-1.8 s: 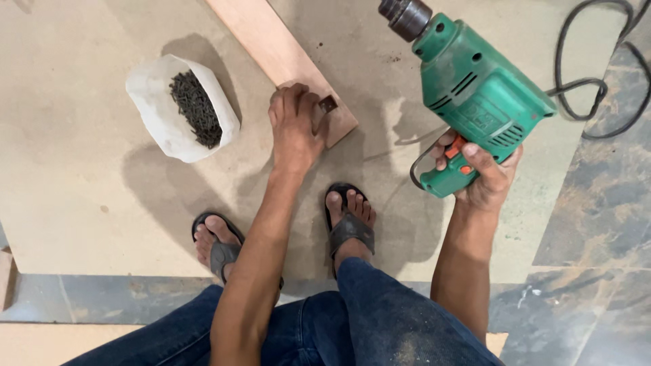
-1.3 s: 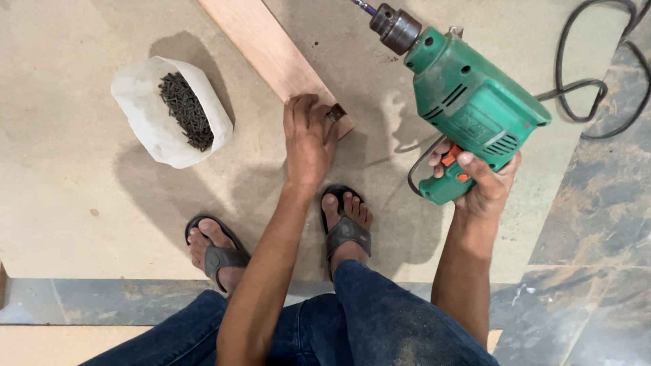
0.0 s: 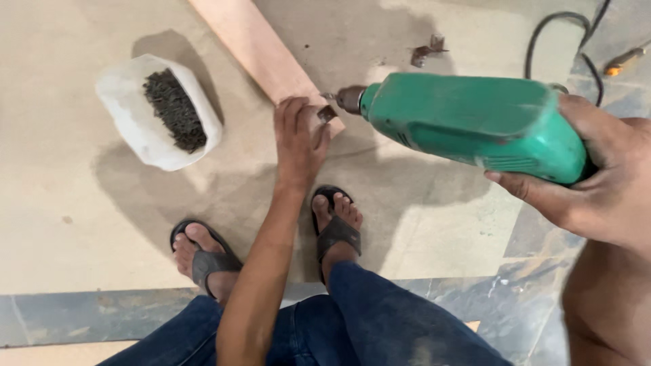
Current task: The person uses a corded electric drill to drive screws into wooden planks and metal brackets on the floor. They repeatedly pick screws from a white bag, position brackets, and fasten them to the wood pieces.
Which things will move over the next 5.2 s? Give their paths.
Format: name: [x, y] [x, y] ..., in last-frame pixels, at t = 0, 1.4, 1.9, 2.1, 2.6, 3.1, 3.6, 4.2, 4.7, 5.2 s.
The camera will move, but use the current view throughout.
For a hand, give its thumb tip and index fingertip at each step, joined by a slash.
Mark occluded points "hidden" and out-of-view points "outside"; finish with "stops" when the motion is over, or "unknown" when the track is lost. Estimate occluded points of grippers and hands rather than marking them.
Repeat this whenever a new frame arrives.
green corded electric drill: [468, 122] [387, 116] [384, 127] [383, 135] [382, 136] [371, 145] [381, 144] [429, 122] [424, 120] [418, 120]
short wooden plank: [252, 41] [268, 64] [270, 63] [267, 61] [287, 55] [287, 55] [293, 65] [253, 54] [250, 48] [244, 49]
small metal angle bracket: [327, 114] [312, 117] [313, 116] [311, 113] [309, 111] [305, 105] [313, 117] [323, 132] [321, 124] [322, 127]
left hand: [327, 130]/[316, 106] [325, 125]/[314, 109] [326, 124]/[314, 109] [325, 121]/[312, 106] [326, 122]/[317, 107] [323, 119]/[313, 106] [327, 123]/[319, 109] [329, 143]/[320, 116] stops
right hand: [499, 174]/[508, 111] [418, 156]/[411, 90] [423, 166]/[407, 94] [420, 176]/[405, 105] [424, 170]/[400, 98] [424, 176]/[386, 111] [431, 165]/[399, 106] [438, 165]/[447, 138] [433, 160]/[439, 136] [425, 158]/[433, 132]

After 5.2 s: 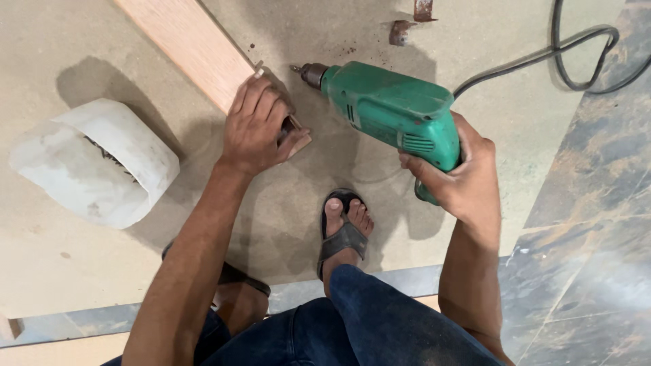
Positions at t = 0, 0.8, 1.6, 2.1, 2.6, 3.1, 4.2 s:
green corded electric drill: [395, 112] [382, 102] [371, 98] [417, 84] stops
short wooden plank: [188, 46] [187, 47] [187, 38] [196, 22] [224, 88] [228, 99] [226, 89]
small metal angle bracket: [289, 126] [287, 125] [295, 121] [295, 121] [336, 112] [340, 109] [327, 106]
left hand: [308, 134]/[287, 111] [311, 133]/[288, 108] [315, 142]/[287, 93] [287, 105]/[279, 64] [308, 106]/[287, 66] [322, 145]/[301, 76] [321, 141]/[297, 66]
right hand: [405, 157]/[414, 124] [396, 146]/[403, 118] [384, 140]/[392, 117] [366, 134]/[386, 121] [321, 104]/[333, 92] [334, 92]/[341, 89] [316, 99]/[334, 75]

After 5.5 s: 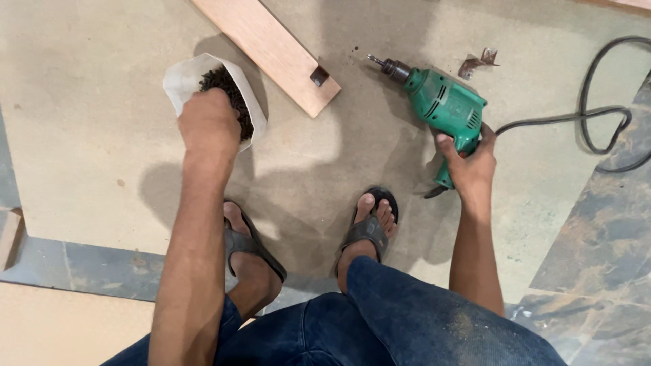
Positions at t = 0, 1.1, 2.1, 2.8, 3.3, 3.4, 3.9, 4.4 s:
green corded electric drill: [445, 105] [434, 128] [296, 32] [286, 37] [285, 36] [285, 35] [288, 66] [325, 58]
black screw: hidden [313, 84] [300, 70] hidden hidden hidden hidden hidden
left hand: [227, 115]/[223, 112] [298, 79]/[311, 81] [296, 75]/[299, 71] [299, 75]/[300, 70] [295, 73]/[293, 69] [299, 74]/[299, 73] [243, 39]/[275, 13] [310, 0]/outside
right hand: [445, 138]/[476, 127] [436, 167]/[458, 149] [322, 68]/outside [318, 72]/[316, 3] [321, 70]/outside [322, 69]/outside [317, 97]/[292, 22] [368, 91]/[351, 21]

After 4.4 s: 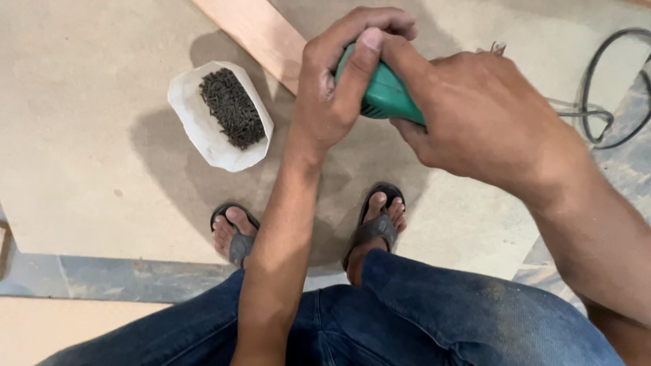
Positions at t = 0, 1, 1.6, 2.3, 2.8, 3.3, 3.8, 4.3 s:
green corded electric drill: [378, 89] [394, 121] [361, 143] [331, 172] [379, 122] [461, 180] [472, 183] [472, 183]
short wooden plank: [256, 30] [255, 33] [223, 23] [207, 48] [234, 10] [269, 4] [305, 10] [348, 5]
small metal angle bracket: [318, 78] [318, 78] [318, 78] [318, 78] [318, 78] [318, 78] [358, 104] [395, 51]
left hand: [374, 38]/[404, 31] [349, 124]/[304, 82] [339, 124]/[297, 92] [335, 128]/[293, 103] [338, 115]/[294, 81] [316, 25]/[254, 43] [344, 58]/[284, 45] [364, 50]/[340, 39]
right hand: [406, 115]/[395, 48] [447, 168]/[408, 70] [420, 203]/[378, 96] [439, 232]/[346, 133] [454, 186]/[384, 87] [465, 221]/[463, 178] [400, 163]/[419, 115] [354, 101]/[380, 39]

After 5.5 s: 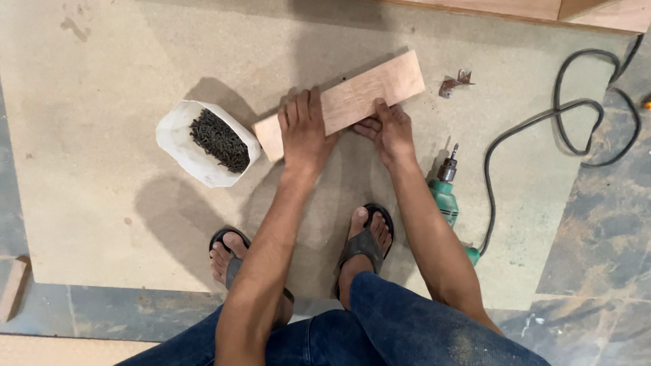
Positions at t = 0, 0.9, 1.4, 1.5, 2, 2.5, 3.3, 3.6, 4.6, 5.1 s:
green corded electric drill: [444, 203] [444, 203] [444, 203] [444, 203] [444, 203] [444, 203] [444, 203] [444, 203] [427, 218] [404, 217]
short wooden plank: [341, 105] [324, 95] [341, 101] [340, 98] [326, 84] [324, 74] stops
small metal angle bracket: [448, 87] [448, 87] [448, 87] [448, 87] [448, 87] [448, 87] [446, 94] [446, 97] [398, 101] [398, 101]
black screw: hidden hidden hidden hidden hidden hidden [182, 116] [321, 134] [384, 170] [359, 126]
left hand: [341, 133]/[317, 88] [328, 118]/[329, 122] [324, 104]/[336, 84] [326, 96]/[338, 76] [207, 101]/[208, 108] [221, 144]/[223, 141] [181, 116]/[184, 121] [315, 133]/[319, 128] [378, 174]/[382, 168] [357, 120]/[362, 126]
right hand: [380, 99]/[372, 99] [344, 134]/[359, 88] [335, 147]/[354, 107] [331, 140]/[353, 101] [319, 130]/[338, 87] [333, 128]/[335, 106] [428, 97]/[424, 84] [446, 97]/[450, 91] [416, 260]/[439, 238] [402, 268]/[418, 236]

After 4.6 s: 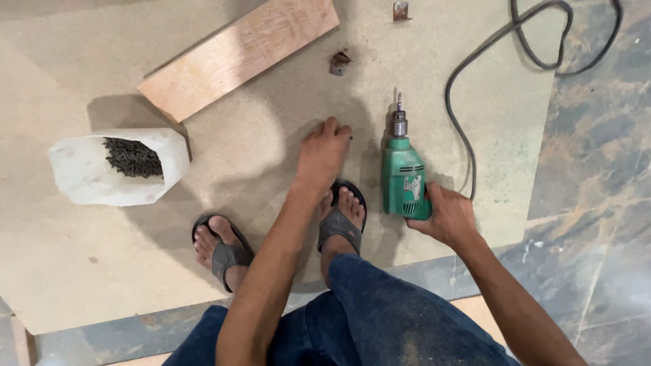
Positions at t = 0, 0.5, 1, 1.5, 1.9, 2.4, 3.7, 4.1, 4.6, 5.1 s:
green corded electric drill: [404, 178] [366, 189] [336, 194] [356, 189] [382, 172] [380, 167] [306, 149] [308, 146] [292, 148] [317, 157]
black screw: [350, 137] [301, 100] [282, 101] [314, 101] [366, 83] hidden hidden hidden hidden hidden
black screw: hidden hidden hidden hidden hidden hidden hidden hidden [181, 107] [236, 35]
left hand: [345, 143]/[347, 135] [296, 95]/[305, 99] [276, 89]/[283, 96] [313, 91]/[314, 100] [367, 74]/[366, 81] [318, 85]/[317, 83] [157, 152]/[150, 145] [162, 144]/[160, 138] [174, 118]/[167, 113] [223, 31]/[239, 38]
right hand: [411, 220]/[429, 192] [389, 237]/[398, 200] [373, 234]/[371, 193] [381, 225]/[387, 191] [397, 210]/[412, 183] [395, 209]/[408, 178] [348, 187]/[357, 145] [347, 186]/[355, 147] [337, 177]/[336, 139] [359, 180]/[355, 141]

